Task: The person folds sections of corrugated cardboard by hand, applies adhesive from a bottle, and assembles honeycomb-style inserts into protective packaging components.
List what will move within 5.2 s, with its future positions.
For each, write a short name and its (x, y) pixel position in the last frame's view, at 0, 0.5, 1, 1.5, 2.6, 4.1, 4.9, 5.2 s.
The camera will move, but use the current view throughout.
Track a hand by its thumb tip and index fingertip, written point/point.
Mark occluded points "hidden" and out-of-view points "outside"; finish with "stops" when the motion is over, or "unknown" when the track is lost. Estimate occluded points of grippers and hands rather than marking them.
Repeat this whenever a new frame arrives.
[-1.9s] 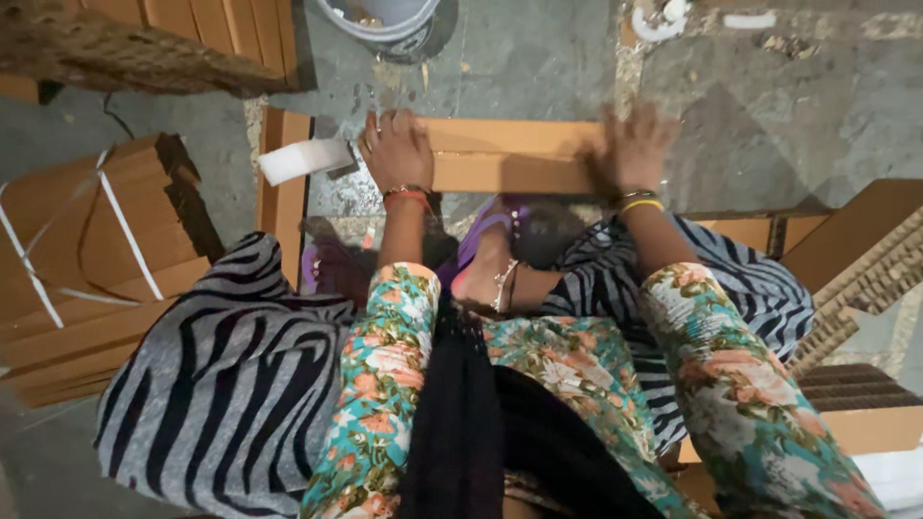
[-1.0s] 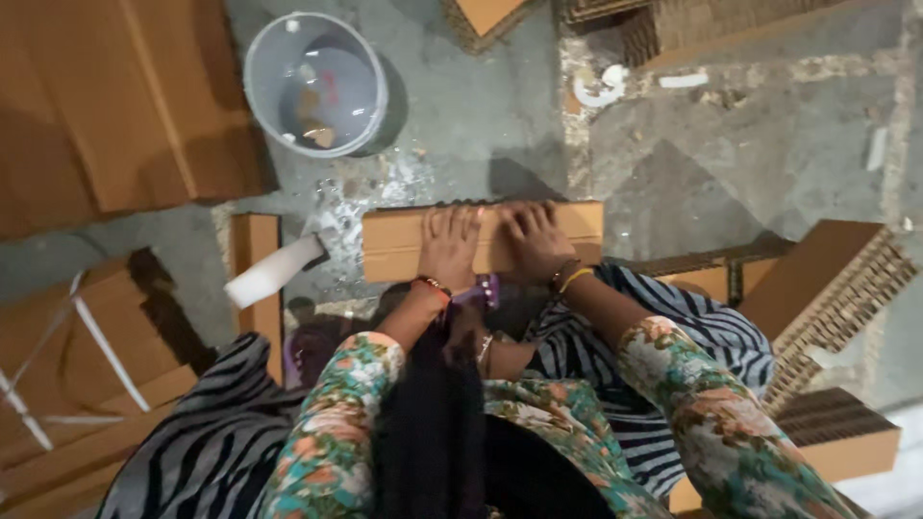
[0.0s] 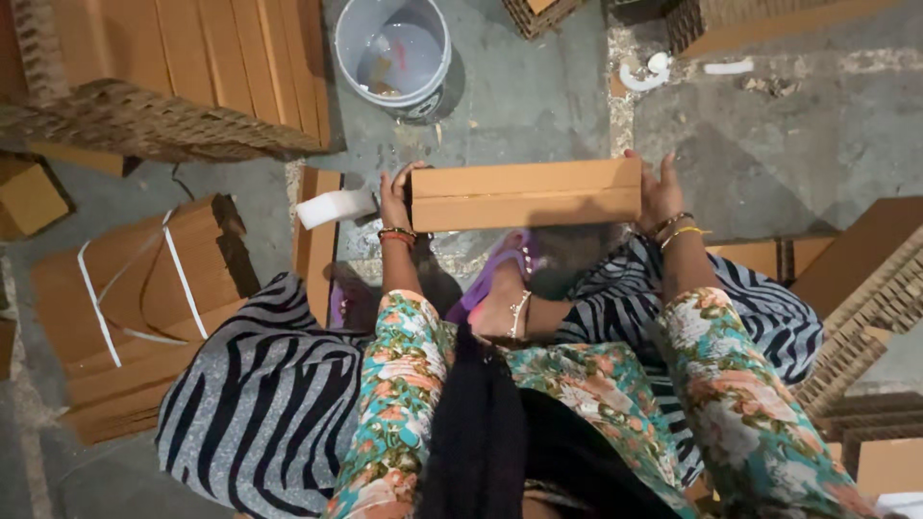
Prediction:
left hand: (382, 172)/(418, 164) (398, 176)/(417, 167) (411, 172)/(419, 176) (505, 229)/(490, 163) (449, 244)/(442, 182) (521, 211)/(512, 158) (492, 232)/(470, 169) (486, 228)/(473, 165)
right hand: (674, 155)/(624, 152) (667, 152)/(624, 149) (654, 155)/(628, 161) (524, 218)/(518, 152) (589, 236)/(567, 168) (532, 218)/(525, 155) (577, 208)/(570, 154) (577, 220)/(574, 151)

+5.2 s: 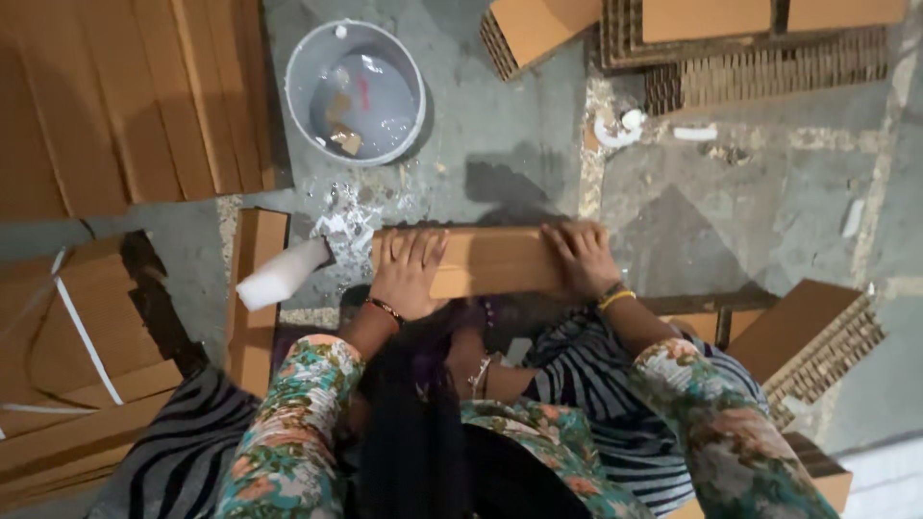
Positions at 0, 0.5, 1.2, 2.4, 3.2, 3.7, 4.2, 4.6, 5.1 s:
long brown honeycomb cardboard block: (489, 261) (496, 277) (483, 263) (493, 269) (485, 281) (484, 264) (482, 278) (480, 255) (484, 259)
left hand: (448, 297)/(441, 232) (458, 311)/(448, 246) (466, 282)/(467, 229) (438, 296)/(433, 235) (475, 315)/(469, 244) (464, 282)/(475, 224) (474, 317)/(473, 240) (423, 288)/(420, 218) (417, 276)/(423, 219)
right hand: (544, 294)/(549, 225) (549, 305)/(557, 241) (476, 297)/(479, 226) (555, 298)/(563, 234) (512, 319)/(521, 246) (492, 297)/(492, 230) (483, 311)/(491, 243) (527, 285)/(536, 219) (531, 286)/(536, 221)

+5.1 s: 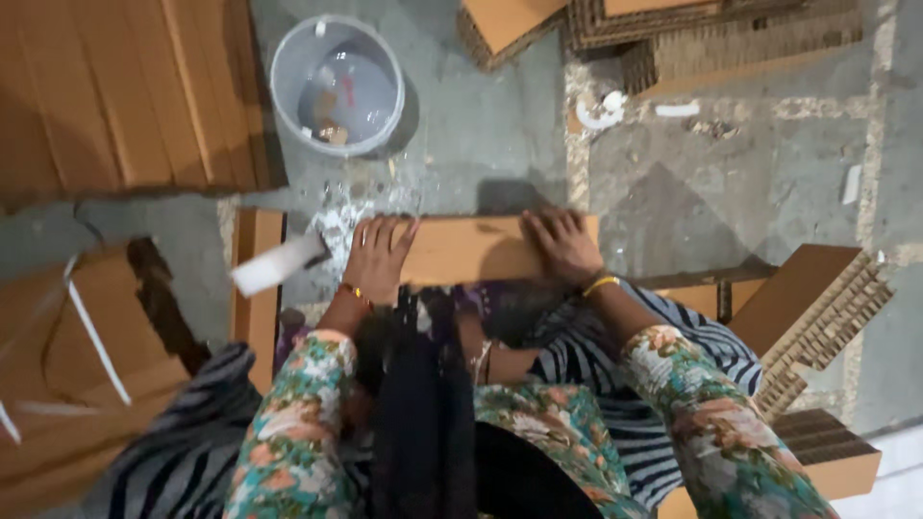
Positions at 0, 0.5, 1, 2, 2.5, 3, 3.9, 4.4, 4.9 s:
left hand: (414, 272)/(416, 215) (437, 293)/(423, 225) (458, 276)/(456, 220) (433, 284)/(415, 223) (431, 285)/(419, 228) (462, 299)/(448, 229) (472, 294)/(459, 227) (409, 294)/(396, 231) (415, 285)/(403, 225)
right hand: (528, 276)/(529, 211) (510, 295)/(508, 225) (490, 281)/(490, 213) (546, 269)/(546, 212) (553, 261)/(550, 216) (490, 282)/(491, 228) (473, 296)/(477, 226) (536, 280)/(536, 223) (539, 268)/(532, 216)

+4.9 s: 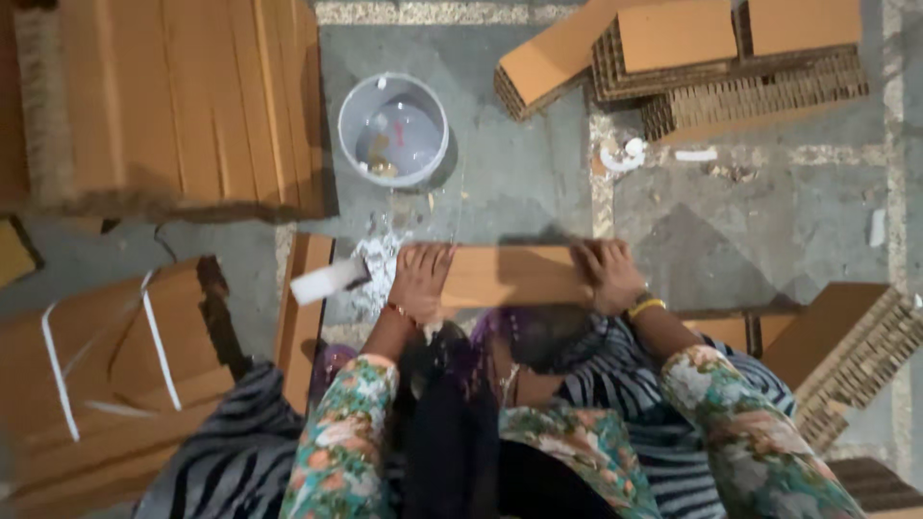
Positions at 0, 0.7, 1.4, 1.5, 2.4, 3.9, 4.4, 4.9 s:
long brown honeycomb cardboard block: (511, 275) (528, 259) (511, 247) (512, 244) (511, 255) (506, 267) (526, 262) (511, 272)
left hand: (462, 302)/(453, 244) (411, 229)/(423, 231) (439, 212)/(427, 211) (442, 210)/(428, 210) (499, 227)/(489, 224) (406, 230)/(405, 232) (417, 212)/(413, 227) (393, 234)/(392, 248)
right hand: (579, 289)/(573, 238) (642, 240)/(644, 239) (582, 216)/(592, 218) (585, 216)/(592, 218) (504, 228)/(510, 217) (597, 228)/(599, 237) (643, 218)/(616, 232) (632, 235)/(616, 250)

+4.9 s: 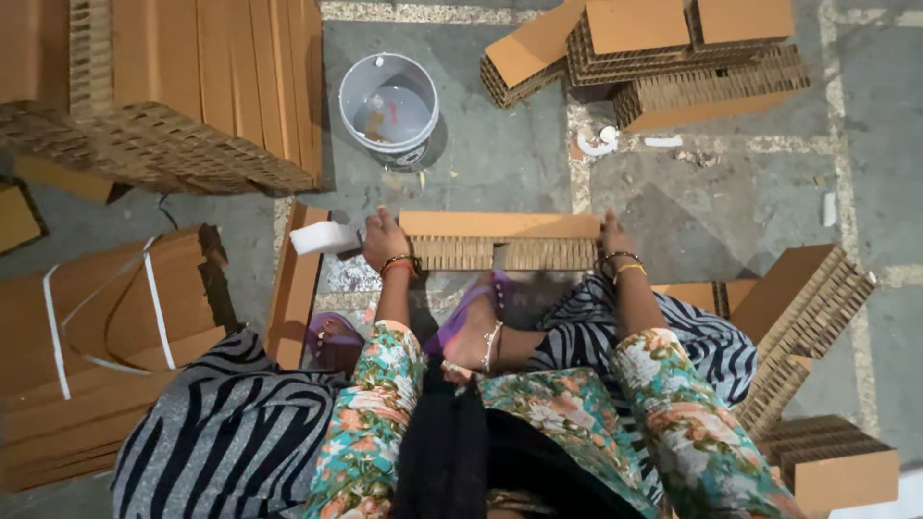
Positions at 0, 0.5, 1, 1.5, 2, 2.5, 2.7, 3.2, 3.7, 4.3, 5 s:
long brown honeycomb cardboard block: (499, 241) (494, 222) (491, 224) (491, 224) (490, 225) (490, 227) (491, 226) (489, 222) (498, 224) (495, 221) (491, 229)
left hand: (387, 206)/(386, 223) (379, 180)/(382, 190) (400, 185)/(394, 185) (490, 185)/(482, 207) (489, 184)/(480, 204) (411, 176)/(404, 185) (413, 175)/(405, 189) (394, 186)/(387, 193) (439, 205)/(402, 184) (468, 237)/(473, 187) (452, 260)/(437, 197)
right hand: (610, 199)/(597, 219) (602, 188)/(597, 198) (588, 185)/(592, 185) (491, 181)/(501, 198) (490, 181)/(497, 194) (564, 184)/(569, 196) (566, 182)/(567, 194) (588, 178)/(584, 189) (579, 196)/(602, 190) (504, 254)/(505, 192) (527, 259)/(527, 193)

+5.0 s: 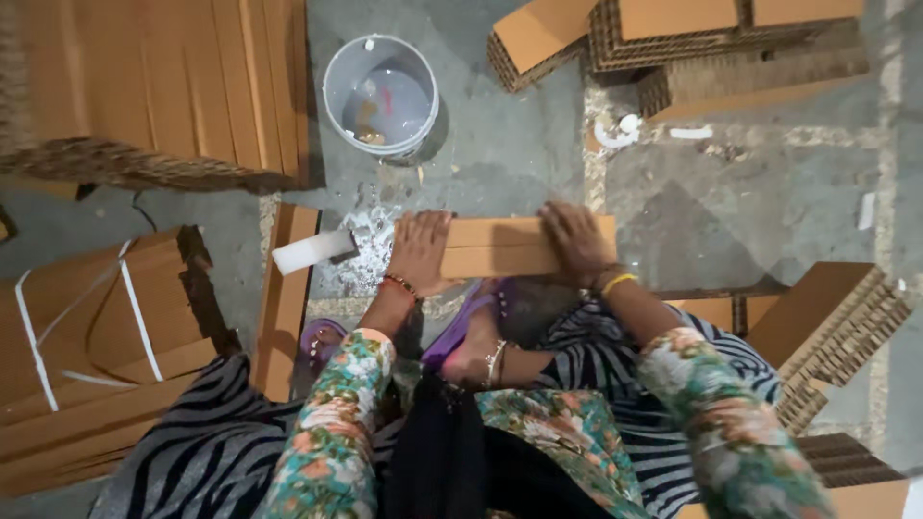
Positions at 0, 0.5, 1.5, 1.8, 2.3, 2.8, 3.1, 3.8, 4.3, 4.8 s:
long brown honeycomb cardboard block: (505, 247) (509, 226) (513, 238) (514, 239) (522, 240) (520, 234) (517, 238) (508, 232) (513, 232) (515, 252)
left hand: (463, 279)/(448, 212) (461, 250)/(443, 195) (512, 243)/(514, 203) (511, 253)/(514, 206) (479, 273)/(464, 206) (468, 259)/(455, 204) (469, 271)/(454, 208) (492, 253)/(491, 205) (494, 246)/(496, 200) (460, 288)/(455, 217)
right hand: (542, 277)/(545, 208) (568, 260)/(570, 191) (526, 268)/(527, 205) (529, 267)/(527, 205) (570, 271)/(573, 201) (583, 264)/(583, 202) (584, 261)/(584, 201) (501, 266)/(503, 200) (513, 262)/(511, 199) (568, 286)/(572, 217)

